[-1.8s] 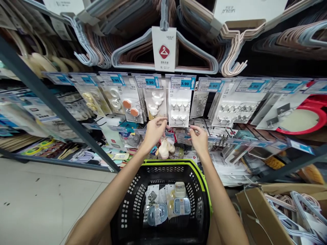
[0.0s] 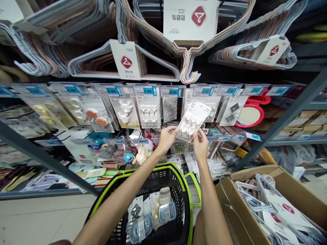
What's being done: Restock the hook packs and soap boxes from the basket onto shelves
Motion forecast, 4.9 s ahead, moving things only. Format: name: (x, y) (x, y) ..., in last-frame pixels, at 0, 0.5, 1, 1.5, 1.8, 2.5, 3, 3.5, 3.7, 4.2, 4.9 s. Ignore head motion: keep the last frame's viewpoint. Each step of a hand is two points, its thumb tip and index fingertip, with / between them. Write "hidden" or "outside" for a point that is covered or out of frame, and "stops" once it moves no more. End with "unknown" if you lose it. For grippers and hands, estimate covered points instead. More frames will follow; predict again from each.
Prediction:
white hook pack: (192, 121) (194, 114) (197, 116) (196, 115) (200, 114) (195, 115) (193, 113) (197, 112) (196, 113) (190, 113) (190, 113)
left hand: (180, 129)/(179, 129) (187, 123)/(185, 123) (189, 126)/(188, 127) (188, 123)/(190, 126) (192, 123)/(194, 126) (188, 125)/(189, 128) (184, 121)/(181, 119) (198, 92)/(198, 100) (188, 108)/(188, 115) (129, 204)/(121, 206) (125, 193)/(124, 190)
right hand: (194, 132)/(196, 128) (203, 128)/(205, 122) (205, 130)/(207, 125) (207, 127)/(210, 121) (209, 127)/(211, 123) (204, 128)/(206, 124) (206, 127)/(204, 124) (216, 89)/(207, 97) (209, 109)/(203, 110) (161, 195)/(162, 193) (136, 211)/(139, 210)

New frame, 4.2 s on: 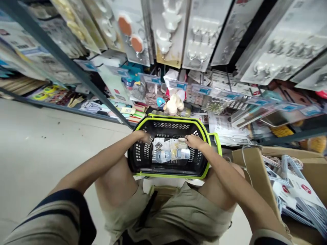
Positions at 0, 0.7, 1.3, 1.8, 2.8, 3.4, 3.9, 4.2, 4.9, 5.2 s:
yellow round hook pack: (174, 148) (174, 148) (174, 148) (171, 143) (165, 129) (169, 118) (170, 112) (168, 110) (166, 107) (163, 107)
left hand: (160, 141)/(154, 140) (156, 132)/(155, 130) (155, 133)/(154, 131) (157, 133)/(156, 131) (160, 121)/(163, 122) (157, 114)/(163, 118) (157, 117)/(162, 116) (156, 114)/(161, 114) (156, 114)/(159, 112) (159, 115)/(160, 112)
right hand: (185, 143)/(185, 142) (160, 147)/(162, 147) (163, 151)/(163, 150) unknown

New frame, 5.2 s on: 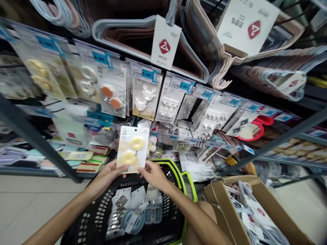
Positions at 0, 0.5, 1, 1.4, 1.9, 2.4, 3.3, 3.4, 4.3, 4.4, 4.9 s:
yellow round hook pack: (133, 150) (134, 150) (136, 150) (135, 150) (136, 152) (134, 150) (140, 149) (140, 147) (71, 96) (73, 91) (63, 80)
left hand: (130, 166)/(131, 160) (131, 166)/(132, 161) (130, 167)/(133, 160) (129, 167)/(133, 161) (130, 167)/(133, 161) (130, 167)/(132, 162) (133, 166)/(134, 165) (132, 166)/(133, 165) (40, 122)/(51, 121) (42, 118)/(52, 115) (34, 112)/(38, 103)
right hand: (138, 169)/(138, 170) (140, 169)/(140, 170) (138, 171)/(141, 168) (138, 169)/(139, 170) (138, 169)/(140, 171) (140, 168)/(140, 171) (143, 168)/(143, 168) (143, 167)/(143, 168) (72, 115)/(82, 117) (70, 111)/(83, 114) (60, 100)/(77, 106)

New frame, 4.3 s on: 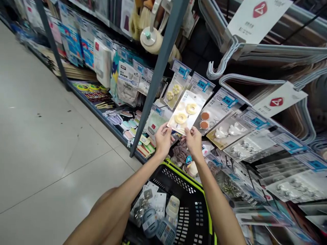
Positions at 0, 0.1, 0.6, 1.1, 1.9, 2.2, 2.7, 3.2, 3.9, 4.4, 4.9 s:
yellow round hook pack: (186, 113) (189, 110) (191, 104) (190, 102) (192, 100) (195, 101) (199, 108) stops
left hand: (173, 126)/(170, 124) (174, 123)/(171, 120) (177, 120)/(172, 112) (178, 124)/(173, 115) (178, 125)/(181, 129) (193, 85)/(194, 92) (184, 140)/(185, 142) (171, 198)/(170, 192) (172, 193)/(170, 189) (176, 191)/(173, 187) (175, 182)/(174, 175)
right hand: (186, 127)/(185, 128) (187, 125)/(187, 127) (189, 117)/(191, 123) (187, 117)/(186, 120) (197, 99)/(196, 104) (211, 91)/(207, 95) (193, 161)/(187, 161) (164, 232)/(164, 231) (155, 223)/(156, 213) (147, 211)/(147, 210) (150, 193)/(150, 198)

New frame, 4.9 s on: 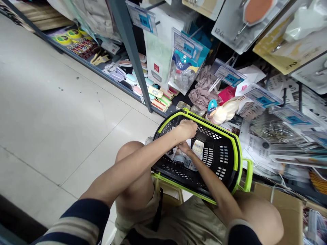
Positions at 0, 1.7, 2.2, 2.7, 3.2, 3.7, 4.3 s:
yellow round hook pack: hidden (173, 143) (218, 147) (247, 135) (244, 117) (238, 116) (239, 117)
left hand: (195, 132)/(194, 125) (183, 134)/(179, 130) (214, 121)/(212, 129) (235, 138)/(226, 132) (230, 134)/(224, 124) (225, 132)/(220, 122) (226, 133)/(220, 124)
right hand: (172, 141)/(174, 144) (174, 140)/(176, 141) (228, 141)/(223, 136) (262, 137)/(250, 131) (240, 135)/(232, 133) (236, 134)/(229, 132) (236, 135)/(229, 134)

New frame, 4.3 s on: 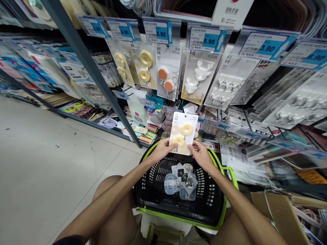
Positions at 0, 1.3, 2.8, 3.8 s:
yellow round hook pack: (183, 133) (182, 136) (131, 66) (134, 65)
left hand: (180, 146)/(180, 141) (178, 143)/(178, 138) (129, 97)/(126, 86) (128, 100)/(129, 94)
right hand: (188, 146)/(188, 146) (184, 148)/(183, 145) (137, 85)/(144, 88) (144, 85)/(147, 91)

